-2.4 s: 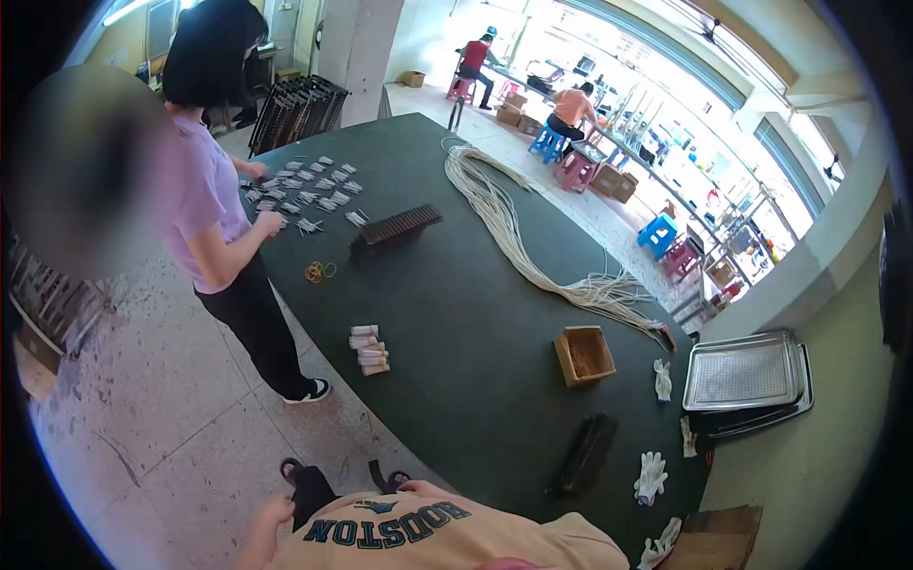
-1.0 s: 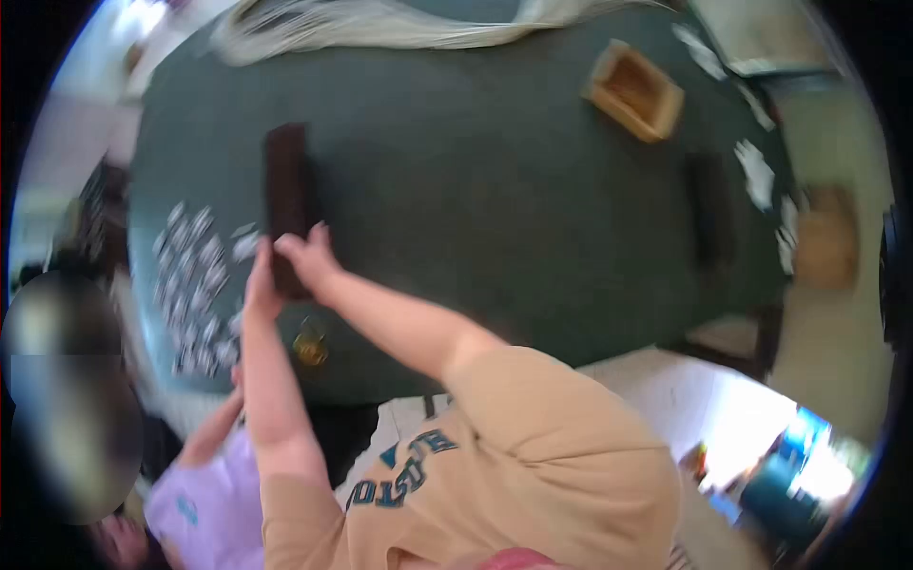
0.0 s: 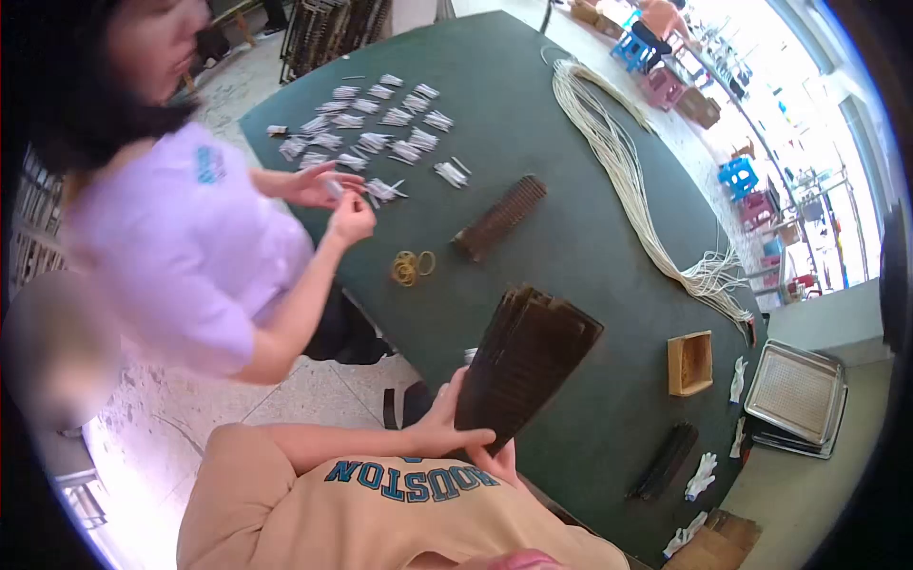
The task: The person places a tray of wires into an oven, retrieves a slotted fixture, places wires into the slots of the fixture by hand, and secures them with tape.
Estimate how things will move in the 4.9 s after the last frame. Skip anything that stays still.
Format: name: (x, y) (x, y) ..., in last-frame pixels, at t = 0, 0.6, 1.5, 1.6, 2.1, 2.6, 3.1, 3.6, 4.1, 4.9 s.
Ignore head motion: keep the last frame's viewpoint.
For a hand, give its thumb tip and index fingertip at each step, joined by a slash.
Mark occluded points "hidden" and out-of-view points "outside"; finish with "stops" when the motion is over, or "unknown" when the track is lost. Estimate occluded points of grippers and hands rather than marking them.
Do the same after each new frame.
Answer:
stack of dark brown slotted strips: (522, 368) (137, 451) (134, 120) (159, 92) outside outside outside outside (650, 25) (726, 96)
left hand: (484, 437)/(464, 362) (139, 476)/(152, 452) (118, 129)/(131, 126) (139, 94)/(153, 93) outside outside outside outside (653, 18)/(652, 23) (728, 90)/(723, 94)
right hand: (466, 443)/(478, 408) (170, 494)/(155, 444) (125, 131)/(135, 129) (149, 102)/(157, 104) outside/(271, 2) outside outside outside (655, 22)/(651, 23) (733, 91)/(728, 92)

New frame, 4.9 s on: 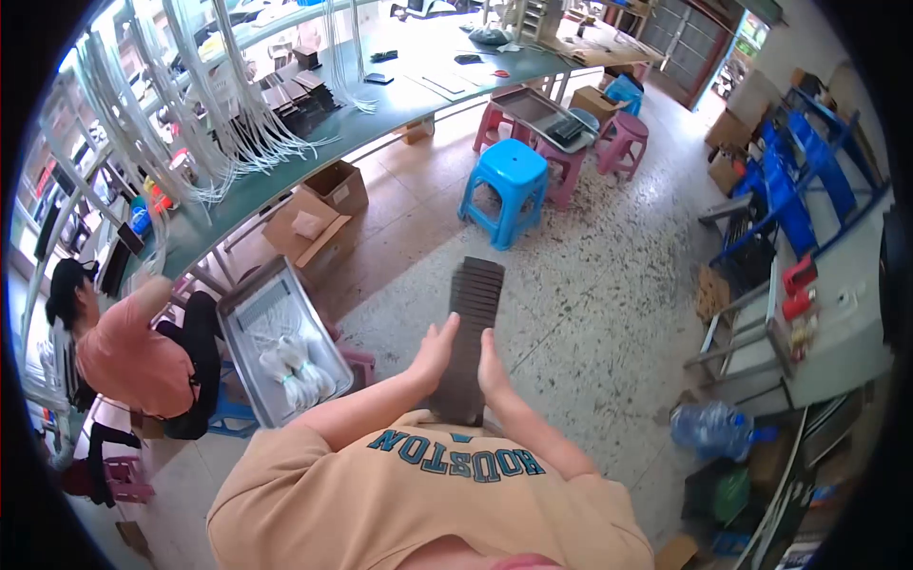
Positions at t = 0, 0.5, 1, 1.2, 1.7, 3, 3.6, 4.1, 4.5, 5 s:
stack of dark brown slotted strips: (468, 336) (438, 148) (407, 110) (401, 104) stops
white tape ring: hidden (417, 77) (417, 77) (417, 77) (417, 77) (417, 77) (403, 69) stops
left hand: (445, 321)/(442, 329) (416, 132)/(429, 144) (397, 89)/(407, 100) (393, 82)/(402, 94) (397, 84)/(390, 91) (449, 82)/(436, 78) (408, 73)/(406, 73) (435, 75)/(422, 72) (438, 73)/(425, 70) (459, 77)/(453, 76)
right hand: (488, 332)/(466, 340) (434, 125)/(433, 141) (409, 91)/(413, 106) (404, 87)/(413, 97) (407, 84)/(409, 88) (474, 70)/(471, 66) (470, 62)/(468, 61) (470, 56)/(469, 55) (468, 53)/(467, 56) (454, 61)/(454, 63)

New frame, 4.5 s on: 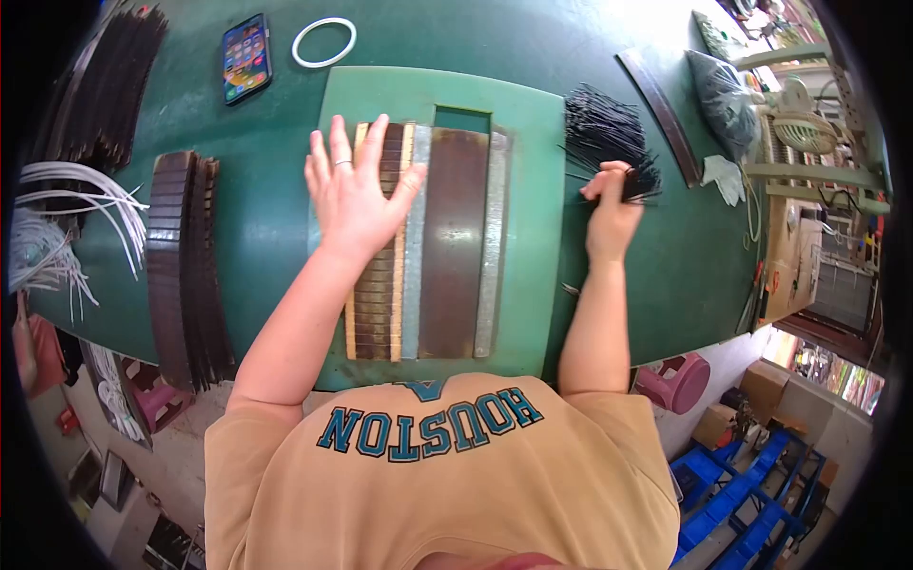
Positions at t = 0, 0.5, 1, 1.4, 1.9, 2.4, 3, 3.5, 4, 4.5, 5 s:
bunch of short black wires: (628, 178) (549, 167) (503, 165) (495, 129) (483, 128) (513, 131) (469, 127) (518, 123) (479, 163) (494, 137) (478, 138)
left hand: (415, 172)/(378, 120) (439, 290)/(439, 249) (439, 170)/(442, 180) (415, 177)/(421, 158) (407, 172)/(414, 151) (404, 175)/(416, 141) (403, 181)/(413, 155) (401, 186)/(419, 150) (440, 167)/(447, 170) (408, 182)/(408, 165) (403, 186)/(412, 164)
right hand: (624, 171)/(611, 168) (526, 170)/(516, 182) (481, 183)/(485, 185) (484, 144)/(494, 151) (474, 140)/(484, 146) (510, 142)/(520, 149) (459, 148)/(482, 158) (503, 136)/(519, 149) (468, 179)/(468, 188) (480, 160)/(488, 163) (472, 156)/(485, 162)

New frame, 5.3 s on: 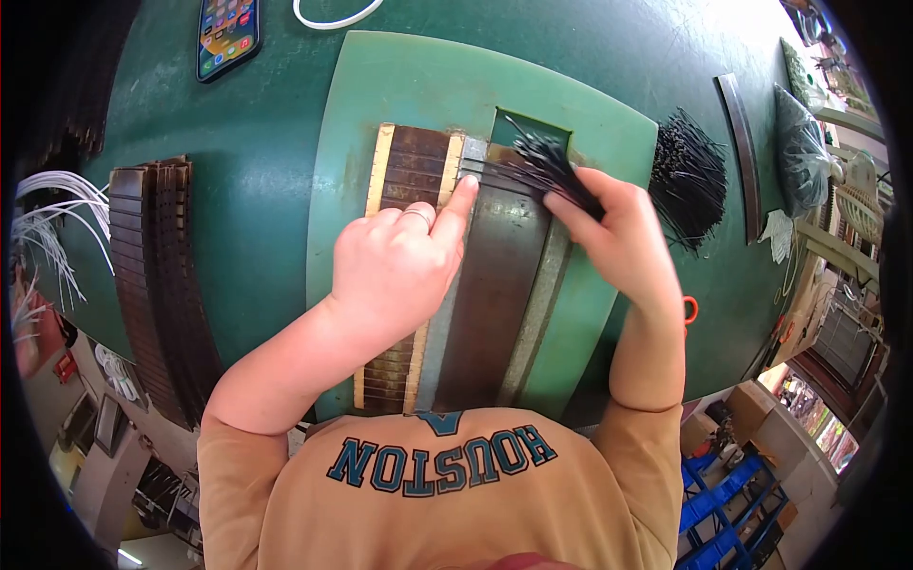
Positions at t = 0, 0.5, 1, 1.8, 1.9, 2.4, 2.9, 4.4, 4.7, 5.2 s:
bunch of short black wires: (556, 171) (531, 181) (524, 180) (531, 190) (531, 189) (687, 208) (549, 250) (641, 220) (522, 217) (529, 221)
left hand: (441, 230)/(470, 186) (441, 238)/(456, 210) (440, 244)/(465, 202) (438, 249)/(454, 226) (437, 250)/(453, 226) (429, 250)/(464, 209) (480, 264)/(488, 264) (442, 261)/(457, 227) (435, 273)/(449, 244) (437, 272)/(457, 239)
right hand: (554, 204)/(569, 207) (519, 212)/(535, 222) (530, 215)/(541, 219) (520, 224)/(539, 241) (520, 223)/(539, 242) (649, 231)/(644, 238) (527, 282)/(528, 274) (611, 239)/(607, 241) (515, 244)/(521, 240) (532, 249)/(537, 247)

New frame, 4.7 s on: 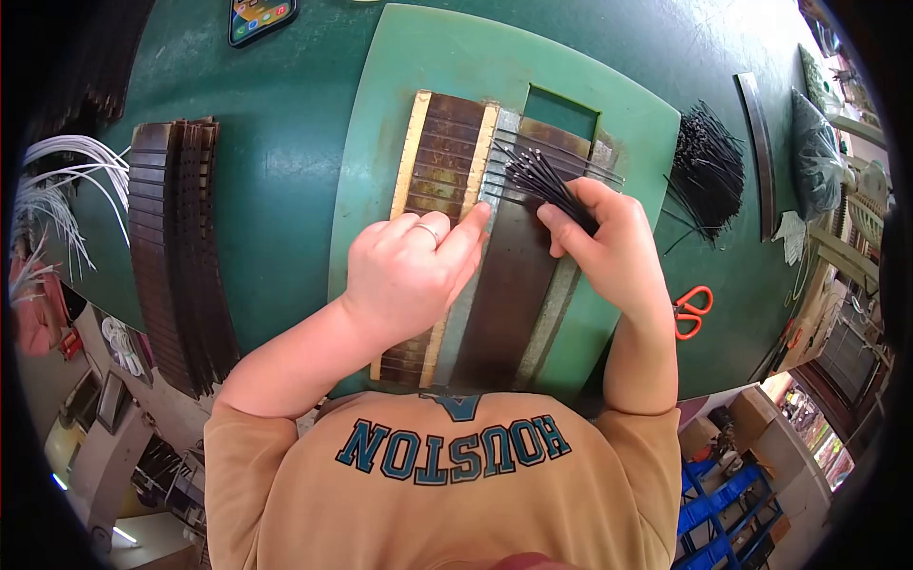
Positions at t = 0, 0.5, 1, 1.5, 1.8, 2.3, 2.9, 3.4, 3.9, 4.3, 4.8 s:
bunch of short black wires: (552, 188) (558, 194) (564, 255) (566, 245) (577, 249) (575, 251) (570, 250) (595, 211) (582, 203) (614, 232) (551, 214)
left hand: (463, 239)/(481, 209) (466, 238)/(488, 206) (517, 263)/(520, 253) (487, 253)/(494, 259) (488, 250)/(494, 253) (488, 255)/(493, 262) (484, 270)/(481, 276) (456, 249)/(463, 225) (455, 254)/(477, 220) (458, 256)/(477, 224) (458, 259)/(474, 236)
right hand: (545, 214)/(550, 212) (560, 221)/(564, 221) (566, 276)/(558, 269) (549, 271)/(553, 262) (551, 274)/(554, 262) (547, 276)/(544, 267) (550, 278)/(542, 281) (570, 229)/(576, 237) (565, 224)/(573, 232) (595, 243)/(595, 247) (543, 242)/(552, 239)

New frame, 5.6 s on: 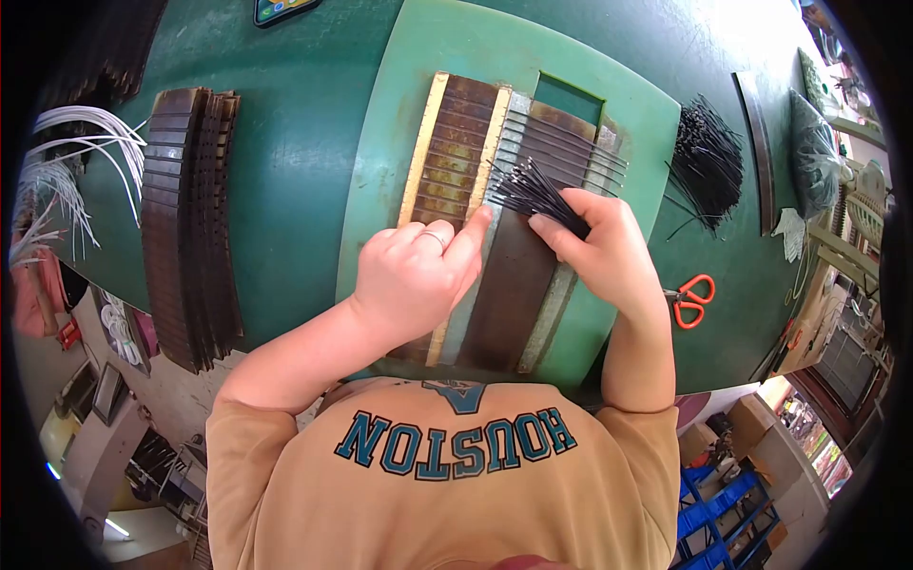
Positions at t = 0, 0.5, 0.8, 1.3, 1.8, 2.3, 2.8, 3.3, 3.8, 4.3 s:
bunch of short black wires: (548, 201) (536, 196) (681, 235) (575, 228) (558, 210) (650, 237) (574, 233) (562, 221) (587, 241) (542, 228)
left hand: (462, 245)/(484, 209) (463, 245)/(490, 206) (475, 256)/(495, 214) (472, 252)/(473, 231) (466, 252)/(475, 230) (492, 268)/(506, 227) (474, 263)/(472, 248) (461, 264)/(474, 246) (467, 264)/(482, 236) (456, 273)/(475, 244)
right hand: (540, 225)/(546, 225) (542, 223)/(548, 222) (653, 253)/(642, 242) (559, 253)/(566, 254) (547, 231)/(561, 240) (624, 258)/(618, 255) (556, 262)/(562, 264) (550, 241)/(563, 250) (579, 259)/(585, 259) (534, 252)/(542, 246)

